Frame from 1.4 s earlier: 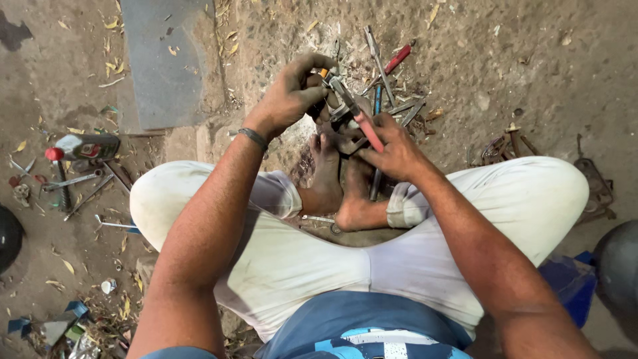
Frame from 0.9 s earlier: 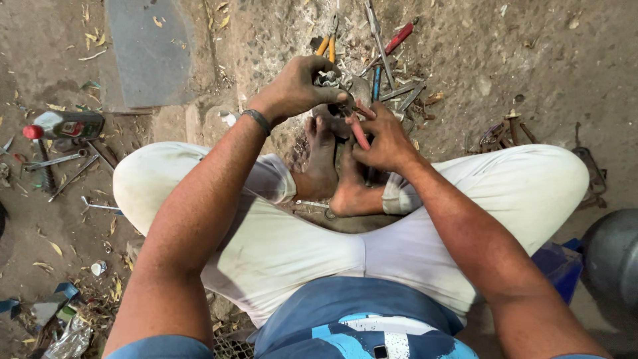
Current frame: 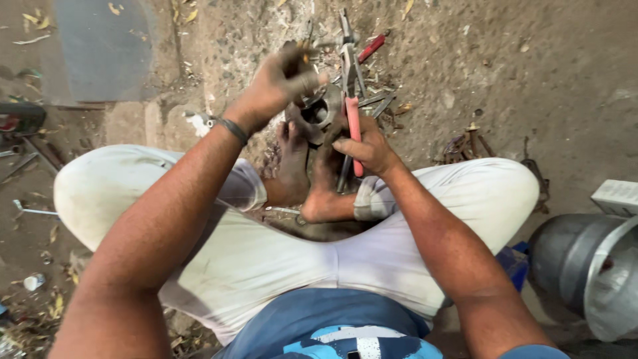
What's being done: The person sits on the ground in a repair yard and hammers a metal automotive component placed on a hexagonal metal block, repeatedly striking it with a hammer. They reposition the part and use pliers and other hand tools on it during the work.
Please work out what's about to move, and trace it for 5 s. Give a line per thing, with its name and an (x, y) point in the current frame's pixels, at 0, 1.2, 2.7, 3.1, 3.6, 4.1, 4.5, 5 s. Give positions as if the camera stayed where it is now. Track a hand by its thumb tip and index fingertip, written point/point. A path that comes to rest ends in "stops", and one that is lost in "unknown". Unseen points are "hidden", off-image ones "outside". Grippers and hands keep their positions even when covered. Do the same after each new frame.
red-handled pliers: (351, 100) (296, 112) (331, 145) (325, 148) (327, 149) (328, 161) stops
left hand: (331, 92)/(323, 61) (306, 126)/(299, 104) (332, 158)/(325, 147) (330, 171)/(305, 132) (327, 177)/(311, 133) (318, 173)/(312, 155) (309, 183)/(308, 171) (334, 128)/(330, 115)
right hand: (339, 149)/(332, 138) (362, 123)/(370, 120) (342, 108)/(342, 101) (336, 114)/(340, 106) (344, 123)/(354, 114) (344, 122)/(358, 115) (343, 113)/(351, 124) (336, 124)/(337, 120)

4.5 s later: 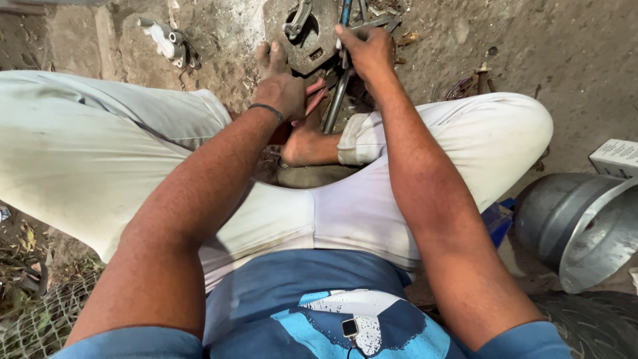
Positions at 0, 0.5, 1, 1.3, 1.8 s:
left hand: (293, 118)/(293, 104) (325, 49)/(322, 32) (312, 53)/(307, 41) (312, 62)/(310, 49) (316, 54)/(311, 44)
right hand: (337, 31)/(346, 48) (329, 45)/(330, 41) (342, 45)/(348, 40) (346, 50)/(352, 47) (347, 88)/(358, 87)

